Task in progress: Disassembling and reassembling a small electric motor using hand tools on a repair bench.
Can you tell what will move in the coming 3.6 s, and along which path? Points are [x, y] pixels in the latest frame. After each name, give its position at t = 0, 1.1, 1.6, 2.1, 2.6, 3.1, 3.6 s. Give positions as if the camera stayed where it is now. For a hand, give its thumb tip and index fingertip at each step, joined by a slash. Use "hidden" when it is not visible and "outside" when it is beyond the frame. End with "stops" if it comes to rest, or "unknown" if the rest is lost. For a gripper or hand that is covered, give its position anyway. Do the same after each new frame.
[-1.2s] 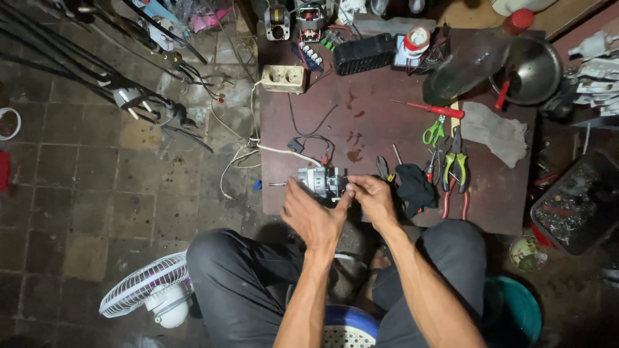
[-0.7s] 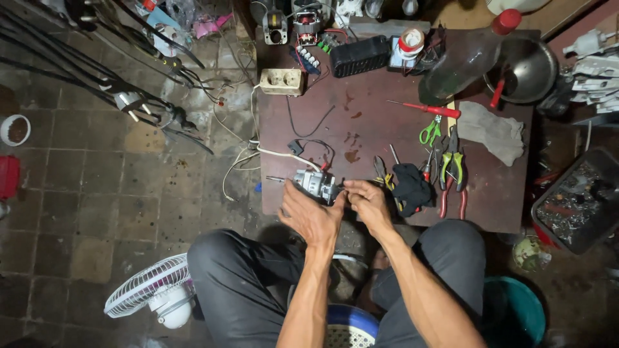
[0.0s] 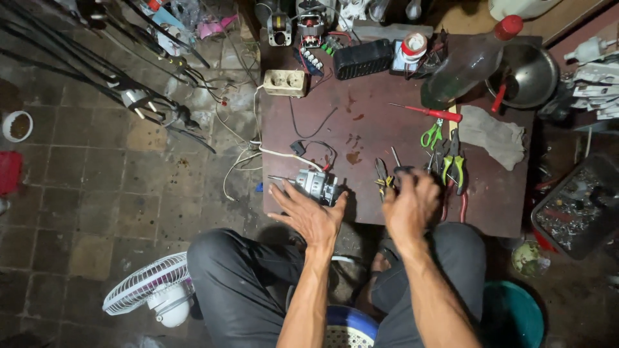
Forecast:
small silver electric motor: [317, 186] [313, 185] [317, 180] [308, 176] [322, 176] [325, 178] [315, 190]
black cloth rag: [412, 180] [311, 192] [315, 187] [305, 185] [318, 185] [318, 185] [308, 196]
rectangular metal tray of screws: [580, 206] [580, 206] [580, 206] [580, 206] [604, 195] outside outside
left hand: [346, 194]/[285, 182] [339, 194]/[289, 180] [339, 198]/[295, 177] [334, 189]/[281, 179] [349, 192]/[295, 176] [348, 195]/[295, 173] [335, 217]/[292, 174]
right hand: [389, 193]/[398, 177] [341, 184]/[334, 175] [455, 211]/[457, 203] [514, 206]/[515, 213] [539, 235]/[542, 233] [561, 266]/[558, 268] [550, 287]/[544, 295]

